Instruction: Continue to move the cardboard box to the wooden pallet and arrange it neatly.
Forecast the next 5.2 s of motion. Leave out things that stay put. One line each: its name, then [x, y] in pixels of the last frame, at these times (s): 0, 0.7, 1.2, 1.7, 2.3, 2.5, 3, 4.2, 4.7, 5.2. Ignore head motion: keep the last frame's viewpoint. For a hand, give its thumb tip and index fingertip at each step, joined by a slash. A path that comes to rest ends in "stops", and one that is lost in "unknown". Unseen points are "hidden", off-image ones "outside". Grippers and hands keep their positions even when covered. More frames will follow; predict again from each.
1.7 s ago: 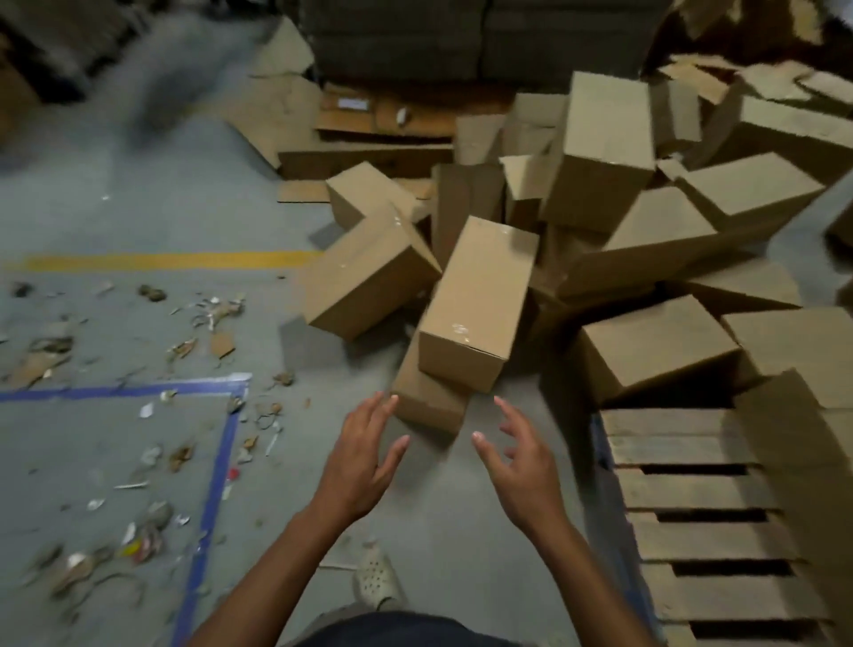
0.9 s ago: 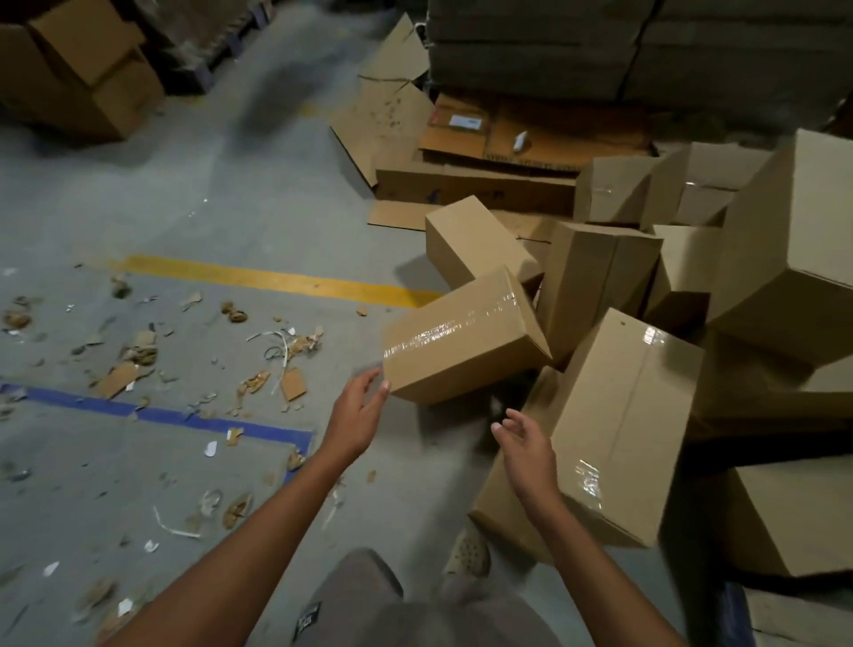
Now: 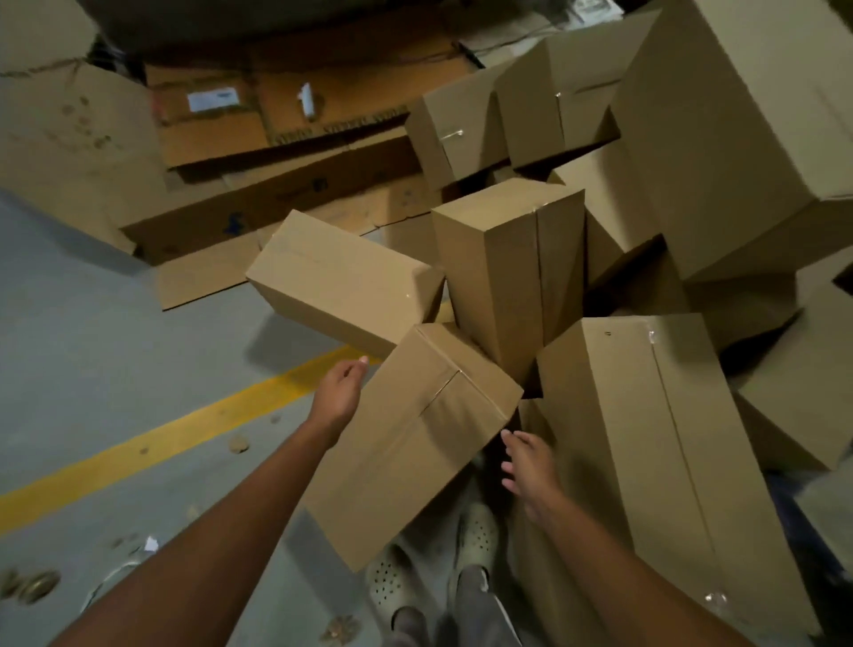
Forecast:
taped brown cardboard box: [411, 440] [413, 436] [419, 419] [454, 413] hidden hidden hidden hidden outside outside
left hand: [365, 359]/[372, 367] [410, 315]/[419, 340] [353, 359]/[371, 376] [239, 345]/[303, 372] unknown
right hand: [504, 433]/[510, 433] [501, 400]/[482, 421] [491, 411]/[490, 422] [761, 504]/[672, 473] unknown

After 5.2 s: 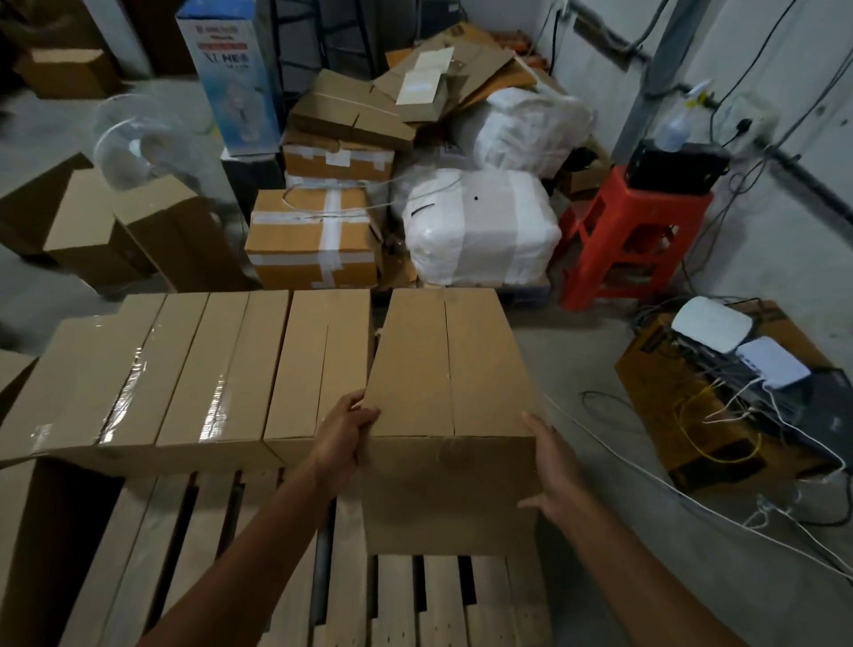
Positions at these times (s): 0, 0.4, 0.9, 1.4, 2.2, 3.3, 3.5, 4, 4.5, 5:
taped brown cardboard box: [450, 420] [435, 396] [420, 408] [414, 399] [411, 371] stops
left hand: [376, 410]/[376, 394] [393, 420]/[381, 398] [397, 468]/[386, 444] [355, 465]/[356, 412] [373, 446]/[364, 401] [362, 442]/[366, 401] [358, 444]/[365, 399] [379, 408]/[362, 371] [346, 497]/[308, 444] outside
right hand: [521, 416]/[534, 425] [488, 422]/[493, 419] [460, 462]/[473, 436] [427, 480]/[444, 428] [423, 443]/[437, 394] [423, 440]/[433, 394] [427, 436]/[435, 394] [425, 409]/[449, 374] [431, 501]/[466, 434] outside

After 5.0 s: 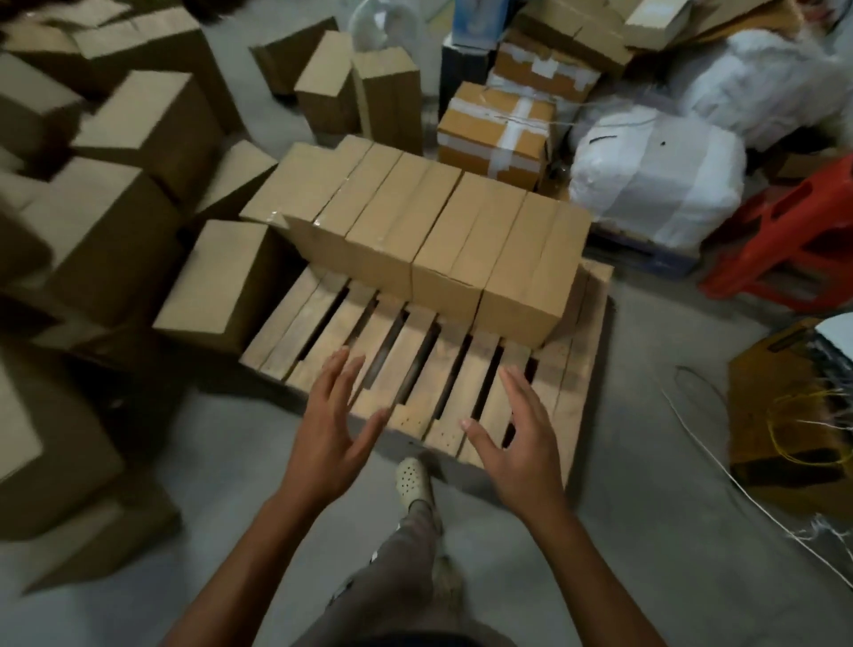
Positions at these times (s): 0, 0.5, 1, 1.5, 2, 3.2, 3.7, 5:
taped brown cardboard box: [47, 447] [47, 447] [47, 447] [47, 447] [47, 447] outside outside [227, 462]
left hand: [389, 410]/[359, 353] [80, 627]/[28, 584] outside outside outside outside outside outside
right hand: [462, 418]/[500, 365] [168, 574]/[202, 483] outside outside outside outside outside outside/[126, 536]

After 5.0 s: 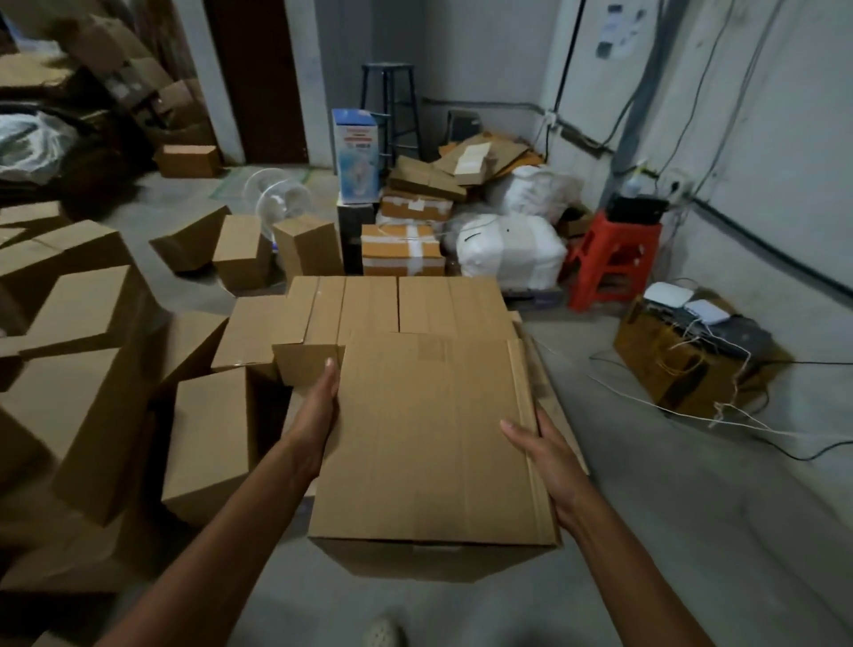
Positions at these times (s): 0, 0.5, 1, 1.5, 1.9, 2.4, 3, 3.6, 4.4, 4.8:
taped brown cardboard box: [433, 454] [500, 384] [587, 389] [634, 366] [611, 317] [593, 299] [567, 312] [530, 338] [531, 336] [530, 329]
left hand: [332, 364]/[372, 382] [442, 293]/[465, 312] [564, 275]/[555, 295] [611, 291]/[593, 311] [597, 262]/[595, 269] [585, 251]/[577, 255] [566, 281]/[560, 282] [521, 341]/[523, 344] [519, 363]/[511, 334] [527, 347]/[510, 336]
right hand: [498, 422]/[509, 394] [560, 343]/[572, 328] [700, 309]/[658, 329] [709, 291]/[695, 299] [679, 267]/[678, 274] [646, 256]/[652, 272] [611, 285]/[614, 293] [575, 345]/[575, 341] [544, 359]/[536, 333] [539, 356]/[532, 328]

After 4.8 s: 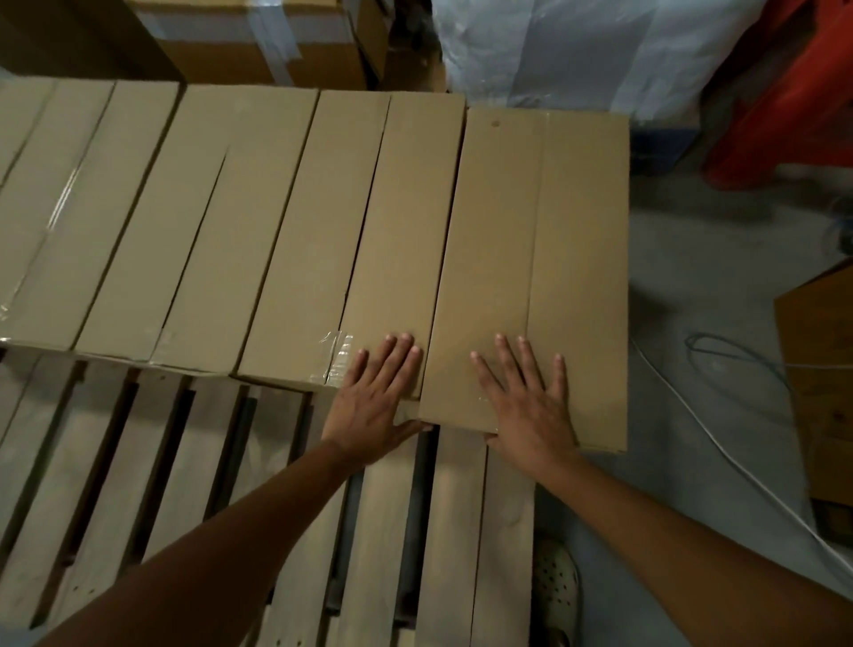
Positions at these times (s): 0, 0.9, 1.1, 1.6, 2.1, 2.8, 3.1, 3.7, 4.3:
taped brown cardboard box: [530, 277] [533, 262] [532, 260] [534, 283] stops
left hand: [433, 417]/[410, 347] [425, 404]/[415, 346] [424, 407]/[416, 344] [359, 417]/[289, 303] unknown
right hand: [481, 433]/[481, 344] [480, 415]/[482, 329] [484, 417]/[481, 329] [441, 431]/[503, 311] unknown

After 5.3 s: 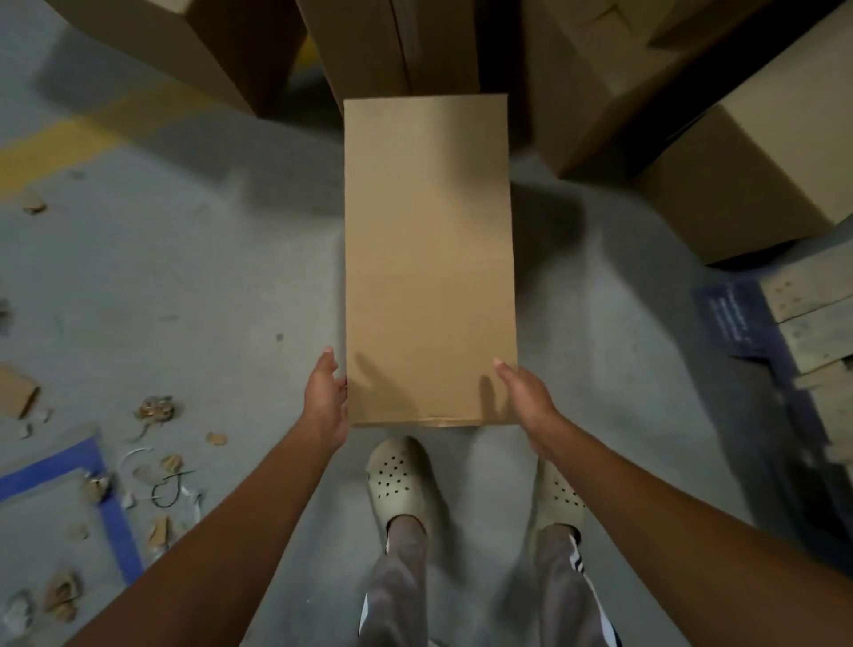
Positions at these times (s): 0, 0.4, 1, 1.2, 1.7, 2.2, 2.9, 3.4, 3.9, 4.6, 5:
brown cardboard box with loose seam: [429, 260] [416, 257] [418, 288] [388, 287] [366, 302] hidden hidden hidden hidden outside outside
left hand: [334, 352]/[351, 363] [324, 340]/[343, 359] [265, 309]/[334, 319] [211, 177]/[205, 182] [154, 154]/[175, 215] unknown
right hand: [494, 361]/[501, 371] [527, 363]/[517, 345] [375, 155]/[417, 217] [308, 168]/[341, 181] [460, 151]/[462, 197] unknown

